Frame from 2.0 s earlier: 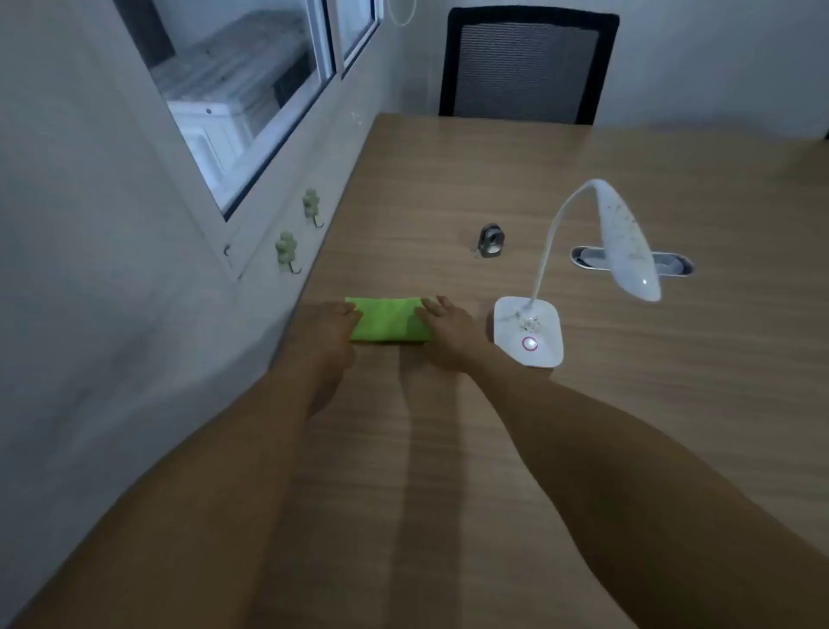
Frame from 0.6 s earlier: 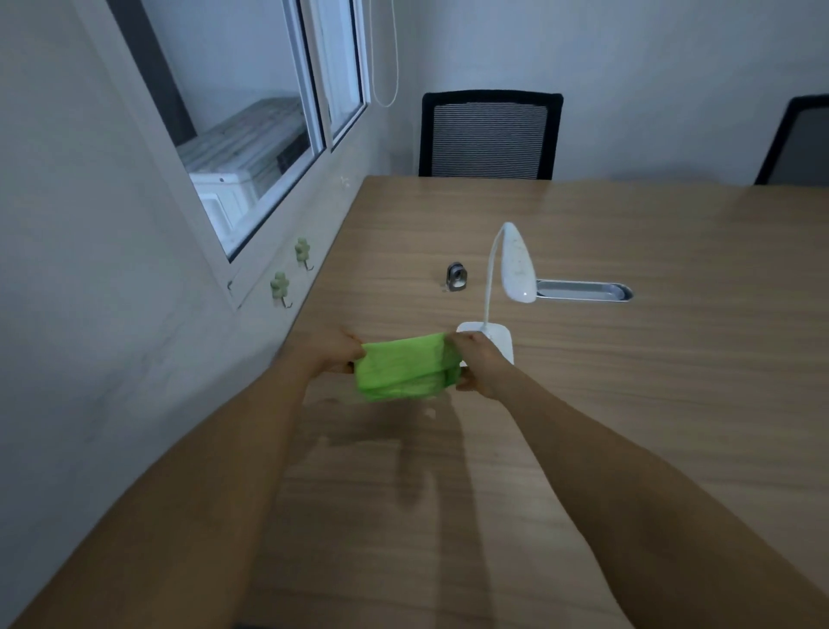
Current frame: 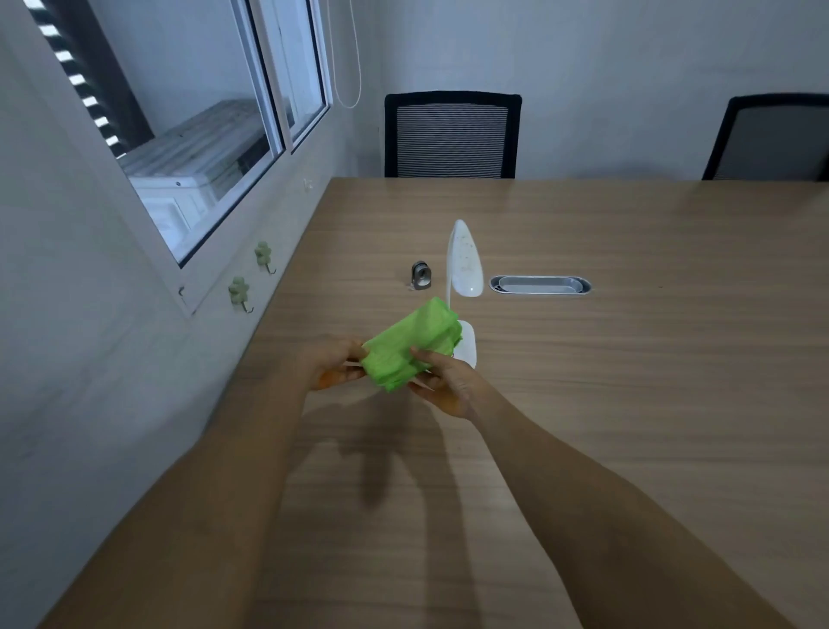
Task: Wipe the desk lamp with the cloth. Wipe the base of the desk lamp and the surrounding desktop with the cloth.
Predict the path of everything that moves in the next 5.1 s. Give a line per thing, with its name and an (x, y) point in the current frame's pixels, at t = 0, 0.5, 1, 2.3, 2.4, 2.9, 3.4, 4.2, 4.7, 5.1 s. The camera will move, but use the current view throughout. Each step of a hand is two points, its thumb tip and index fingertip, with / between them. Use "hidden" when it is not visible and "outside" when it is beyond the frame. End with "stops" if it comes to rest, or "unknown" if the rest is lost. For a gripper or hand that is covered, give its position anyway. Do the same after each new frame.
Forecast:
green folded cloth: (412, 342) (486, 355) (527, 228) (463, 251) (462, 269) (470, 242) (475, 315) (497, 306) (494, 333) (464, 330)
left hand: (366, 358)/(380, 350) (400, 304)/(388, 314) (466, 221)/(463, 222) (462, 226)/(465, 233) (465, 226)/(463, 228) (460, 227)/(465, 228) (465, 227)/(463, 226) (466, 225)/(463, 224) (402, 326)/(385, 305) (362, 404)/(354, 378)
right hand: (407, 354)/(406, 349) (491, 349)/(492, 351) (557, 253)/(536, 206) (508, 260)/(472, 244) (509, 278)/(471, 265) (516, 255)/(478, 238) (512, 320)/(469, 307) (543, 322)/(512, 294) (523, 360)/(506, 328) (484, 346)/(471, 323)

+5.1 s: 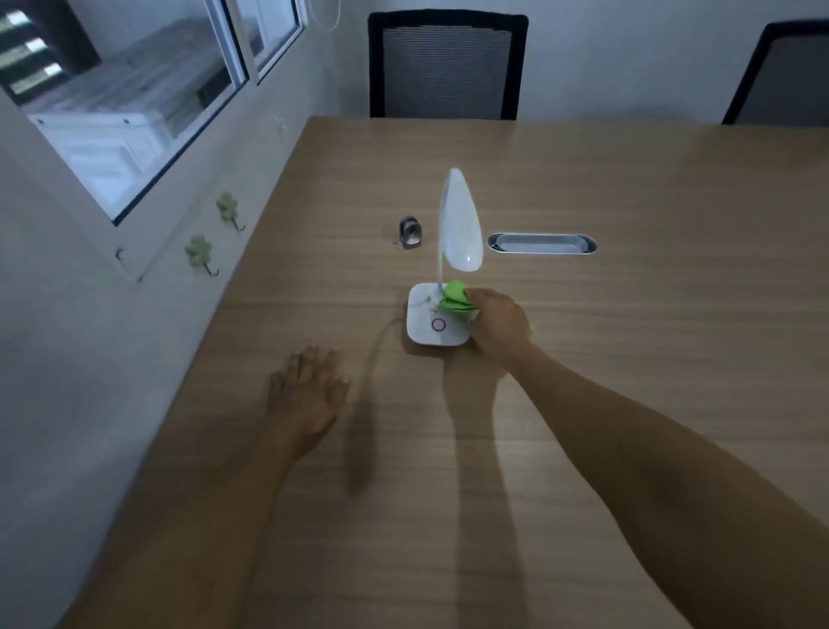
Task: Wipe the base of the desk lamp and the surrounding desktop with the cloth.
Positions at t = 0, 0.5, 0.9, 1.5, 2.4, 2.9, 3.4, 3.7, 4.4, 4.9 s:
green folded cloth: (457, 298) (433, 346) (429, 332) (427, 338) (408, 298) (385, 311) (370, 324) (403, 283) (390, 295) (435, 305)
right hand: (479, 316)/(465, 290) (463, 370)/(440, 346) (453, 354)/(431, 331) (454, 361)/(432, 339) (429, 317)/(420, 293) (411, 329)/(403, 323) (390, 336)/(386, 335) (414, 294)/(413, 296) (401, 306)/(398, 312) (463, 322)/(445, 302)

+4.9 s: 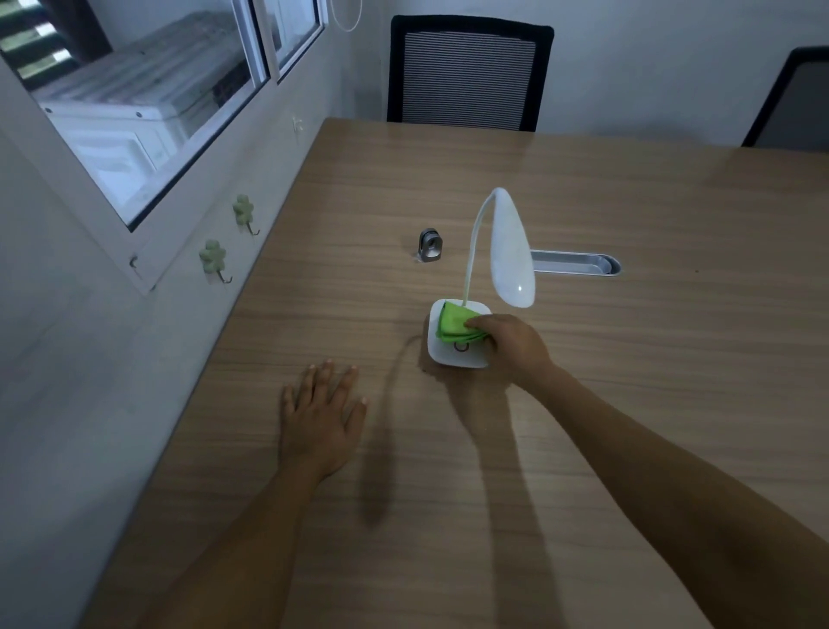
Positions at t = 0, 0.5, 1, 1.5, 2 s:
green folded cloth: (460, 324) (480, 332) (496, 375) (491, 340) (455, 332)
right hand: (490, 344)/(471, 322) (516, 350)/(494, 329) (535, 398)/(511, 376) (508, 365)/(493, 346) (482, 361)/(470, 340)

